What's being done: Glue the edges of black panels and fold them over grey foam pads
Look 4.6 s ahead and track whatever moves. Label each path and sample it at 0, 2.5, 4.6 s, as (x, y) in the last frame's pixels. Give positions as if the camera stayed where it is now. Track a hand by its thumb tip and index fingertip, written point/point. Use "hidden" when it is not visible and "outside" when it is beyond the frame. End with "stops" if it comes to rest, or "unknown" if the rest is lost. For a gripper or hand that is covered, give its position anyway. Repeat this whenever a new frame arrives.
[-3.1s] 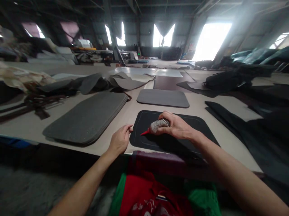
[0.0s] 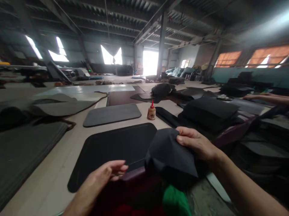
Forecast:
black fabric strip: (171, 156) (122, 161) (125, 163)
left hand: (112, 166)/(129, 164) (78, 164)/(72, 171) (109, 173)/(107, 160)
right hand: (177, 138)/(174, 140) (163, 143)/(167, 145) (152, 151)/(151, 142)

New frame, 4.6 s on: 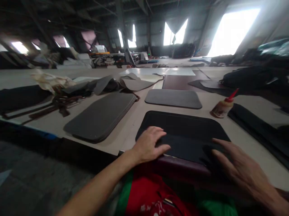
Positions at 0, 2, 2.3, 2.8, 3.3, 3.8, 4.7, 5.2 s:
glue bottle with red nozzle: (223, 107) (207, 109) (186, 125) (159, 135) (156, 133) (156, 133) (206, 141) (273, 160)
left hand: (165, 147)/(164, 135) (139, 143)/(143, 130) (142, 143)/(143, 127) (143, 144)/(142, 126) (143, 145)/(144, 128) (143, 145)/(143, 128) (144, 143)/(143, 127) (144, 142)/(142, 127)
right hand: (217, 154)/(214, 143) (208, 117)/(207, 112) (189, 129)/(190, 121) (160, 136)/(161, 130) (155, 136)/(157, 132) (155, 134)/(156, 130) (209, 139)/(208, 136) (279, 161)/(276, 155)

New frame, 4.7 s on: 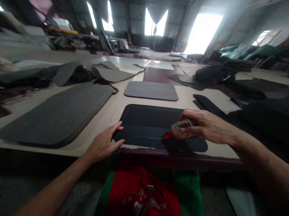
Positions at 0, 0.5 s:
glue bottle with red nozzle: (181, 130) (227, 138)
right hand: (183, 128)/(182, 125) (229, 139)/(227, 134)

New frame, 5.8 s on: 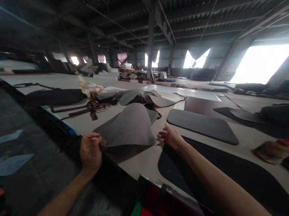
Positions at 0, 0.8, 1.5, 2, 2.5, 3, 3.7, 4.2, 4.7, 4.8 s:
grey foam pad: (126, 127) (128, 146) (194, 147) (206, 168) (203, 167) (204, 168) (222, 175) (220, 178) (221, 179) (218, 177)
left hand: (95, 137)/(97, 136) (108, 153)/(107, 154) (152, 134)/(150, 133) (172, 143)/(168, 144) (171, 143)/(165, 142) (173, 145)/(167, 145) (171, 144)/(166, 147) (168, 148)/(164, 150) (173, 147)/(172, 142) (189, 156)/(188, 152)
right hand: (164, 123)/(163, 128) (147, 133)/(149, 132) (279, 167)/(283, 168) outside outside outside outside outside outside (271, 193)/(266, 188)

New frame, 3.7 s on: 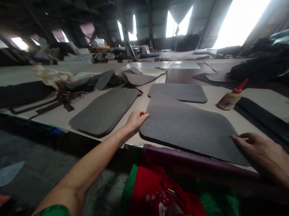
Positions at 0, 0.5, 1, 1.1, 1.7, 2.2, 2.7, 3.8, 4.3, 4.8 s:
black rounded panel: hidden hidden hidden hidden hidden hidden hidden hidden (185, 115) (187, 50)
grey foam pad: (190, 127) (189, 129) (188, 130) (186, 129) (186, 129) (186, 129) (186, 129) (183, 136) (188, 102) (189, 33)
left hand: (149, 114)/(146, 118) (148, 118)/(145, 121) (150, 117)/(150, 113) (164, 119)/(164, 117) (181, 131)/(181, 121) (187, 147)/(193, 133) (165, 117)/(164, 108) (144, 149)/(155, 137) (142, 104)/(145, 106) (149, 47)/(150, 46)
right hand: (232, 135)/(237, 139) (231, 136)/(237, 139) (239, 130)/(241, 131) (218, 128)/(217, 127) (207, 127)/(212, 118) (202, 136)/(203, 125) (203, 137)/(204, 125) (243, 172)/(219, 154) (248, 113)/(234, 114) (234, 38)/(230, 38)

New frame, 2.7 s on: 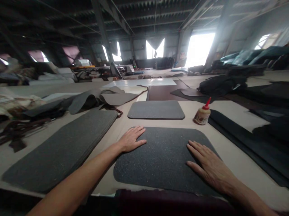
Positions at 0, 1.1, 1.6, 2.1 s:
black rounded panel: hidden hidden (162, 143) (155, 76)
grey foam pad: (166, 157) (164, 169) (162, 129) (154, 63)
left hand: (146, 141)/(146, 130) (119, 198)/(132, 177) (112, 137)/(118, 137) (119, 74)/(121, 73)
right hand: (187, 163)/(187, 146) (235, 208)/(206, 184) (218, 139)/(207, 138) (191, 68)/(189, 67)

